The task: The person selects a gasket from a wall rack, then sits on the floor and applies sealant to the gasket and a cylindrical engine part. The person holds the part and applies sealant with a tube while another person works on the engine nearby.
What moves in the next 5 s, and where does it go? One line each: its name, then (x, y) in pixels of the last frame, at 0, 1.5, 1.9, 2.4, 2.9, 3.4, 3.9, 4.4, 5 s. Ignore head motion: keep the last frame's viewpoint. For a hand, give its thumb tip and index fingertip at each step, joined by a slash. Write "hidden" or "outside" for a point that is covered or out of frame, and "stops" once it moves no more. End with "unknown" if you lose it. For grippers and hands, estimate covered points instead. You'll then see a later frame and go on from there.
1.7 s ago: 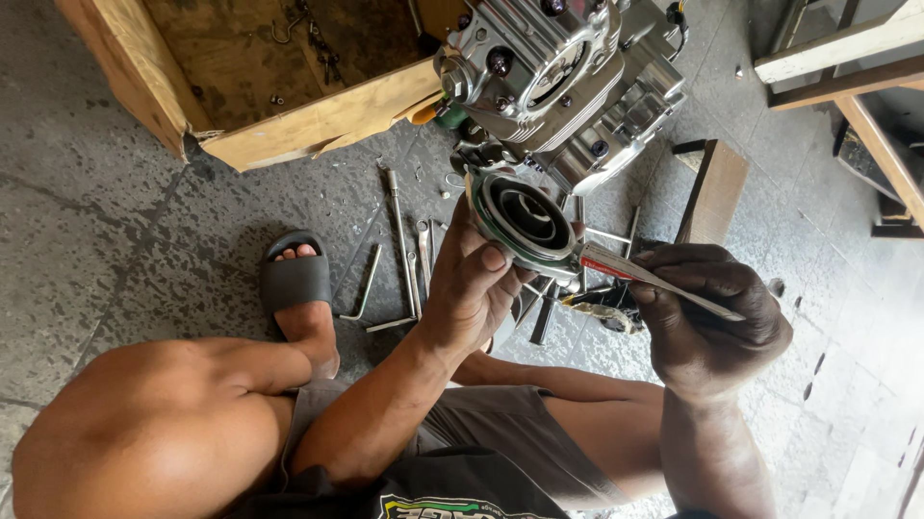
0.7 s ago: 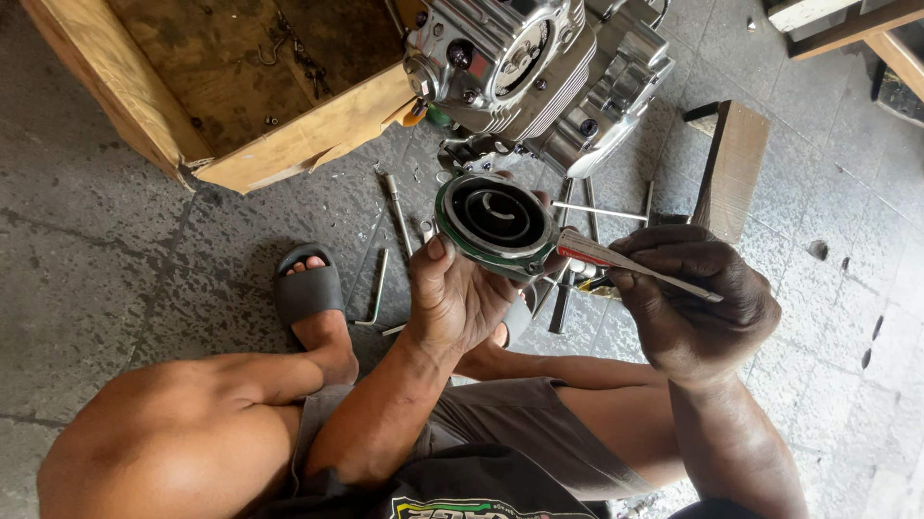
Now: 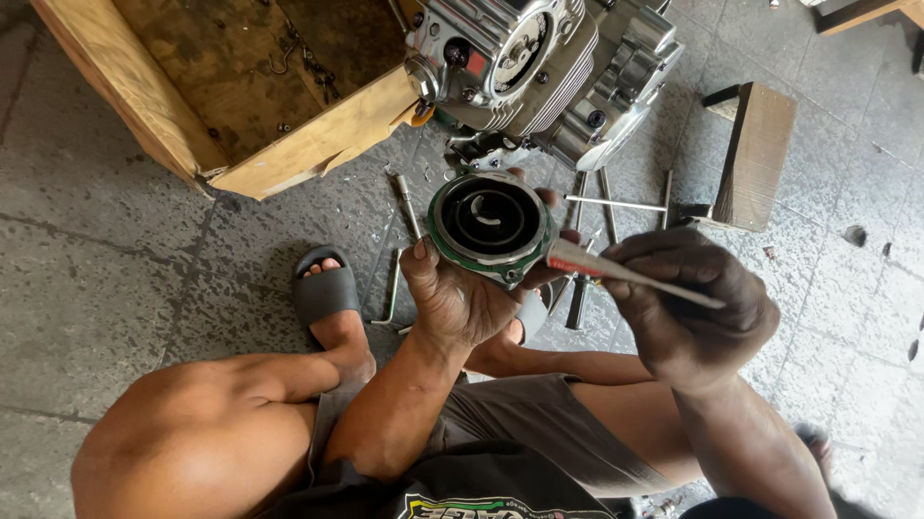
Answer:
round metal engine cover with green gasket: (491, 223) (482, 238) (481, 235) (479, 238) (479, 254) (470, 254) (489, 293) (504, 311) (558, 303)
silver and red sealant tube: (630, 275) (624, 268) (625, 272) (620, 289) (627, 266) (612, 295) (631, 272) (644, 275) (677, 286)
left hand: (416, 243)/(514, 180) (406, 258)/(512, 197) (408, 257)/(490, 191) (408, 257)/(491, 200) (398, 257)/(491, 198) (391, 254)/(479, 195) (400, 278)/(528, 246) (427, 308)/(526, 265) (535, 336)/(576, 280)
right hand: (617, 273)/(642, 269) (611, 270)/(636, 270) (611, 272)/(633, 276) (605, 287)/(628, 279) (614, 267)/(636, 265) (602, 299)/(622, 286) (615, 275)/(638, 267) (629, 284)/(651, 271) (670, 291)/(688, 267)

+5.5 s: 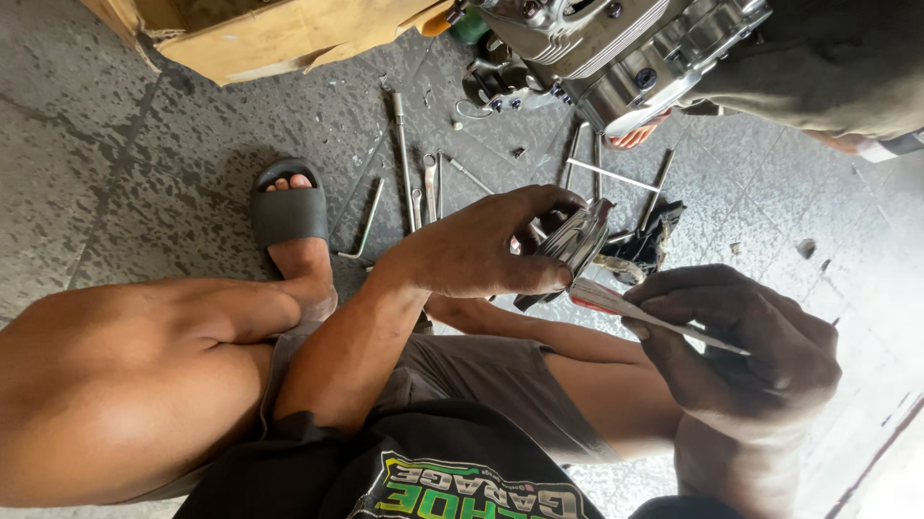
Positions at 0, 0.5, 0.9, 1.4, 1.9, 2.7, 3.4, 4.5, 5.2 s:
round metal engine cover with green gasket: (572, 249) (585, 229) (593, 201) (603, 190) (605, 198) (595, 192) (592, 191) (530, 178) (505, 150)
silver and red sealant tube: (653, 319) (693, 277) (662, 303) (668, 300) (700, 268) (671, 285) (680, 274) hidden (477, 231)
left hand: (565, 282)/(582, 227) (589, 266)/(585, 193) (604, 234)/(589, 176) (616, 226)/(588, 165) (613, 246)/(593, 163) (607, 227)/(582, 149) (604, 231)/(579, 145) (481, 207)/(536, 115) (486, 208)/(478, 102)
right hand: (650, 306)/(673, 294) (684, 262)/(707, 254) (664, 280)/(682, 280) (676, 271)/(694, 279) (701, 247)/(732, 243) (675, 269)/(695, 266) (675, 253)/(698, 255) (491, 172)/(488, 166) (533, 203)/(563, 194)

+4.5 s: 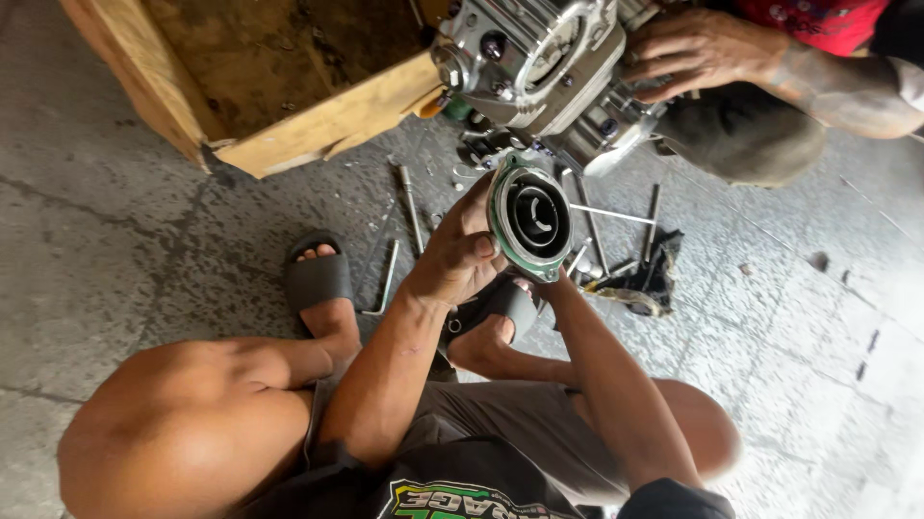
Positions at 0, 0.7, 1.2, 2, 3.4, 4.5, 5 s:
round metal engine cover with green gasket: (531, 219) (517, 198) (547, 217) (523, 239) (566, 103) (321, 217) (339, 226)
left hand: (489, 249)/(529, 166) (494, 250)/(477, 161) (469, 184)/(484, 173) (469, 187)/(489, 192) (430, 159)/(436, 158) (314, 197)/(286, 198) (321, 195)/(280, 208)
right hand: (498, 223)/(494, 219) (539, 244)/(565, 231) (592, 248)/(606, 245) (552, 228)/(518, 213) (581, 135)/(571, 99) (487, 226)/(480, 226) (571, 180)/(563, 188)

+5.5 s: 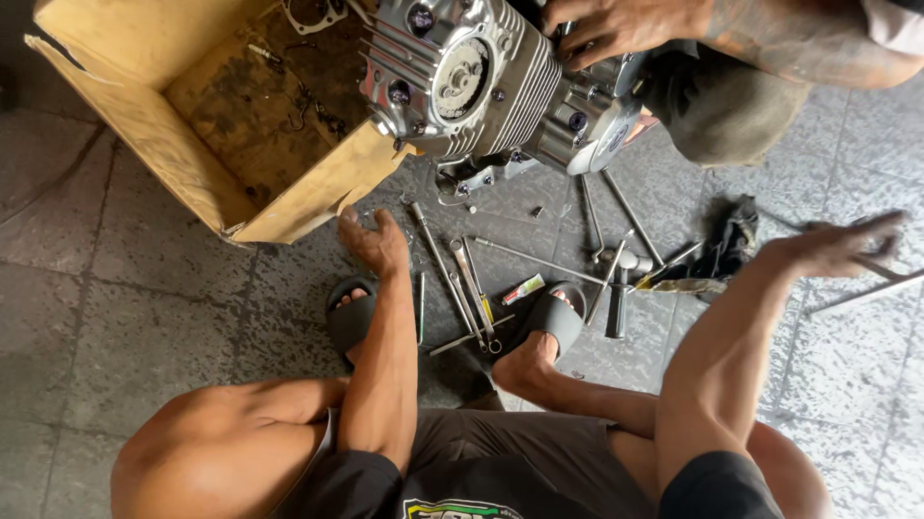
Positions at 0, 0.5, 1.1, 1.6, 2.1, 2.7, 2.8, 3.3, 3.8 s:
round metal engine cover with green gasket: (390, 261) (389, 257) (389, 257) (389, 257) (389, 257) (389, 257) (389, 257) (402, 251) (411, 246)
T-handle socket wrench: (866, 288) (780, 128) (626, 4) (485, 92) (380, 88) (383, 27) (369, 32) (612, 137) (668, 209)
left hand: (375, 200)/(343, 197) (420, 175)/(405, 164) (435, 177)/(427, 170) (439, 173)/(436, 166) (455, 164)/(452, 158) (465, 170)/(464, 167) (460, 176)/(459, 174) (450, 215)/(406, 217) (447, 241)/(381, 231)
right hand: (575, 73)/(551, 58) (653, 18)/(655, 6) outside outside/(505, 17) (371, 29)/(375, 19) outside outside (676, 87)/(648, 90) (675, 209)/(690, 207)

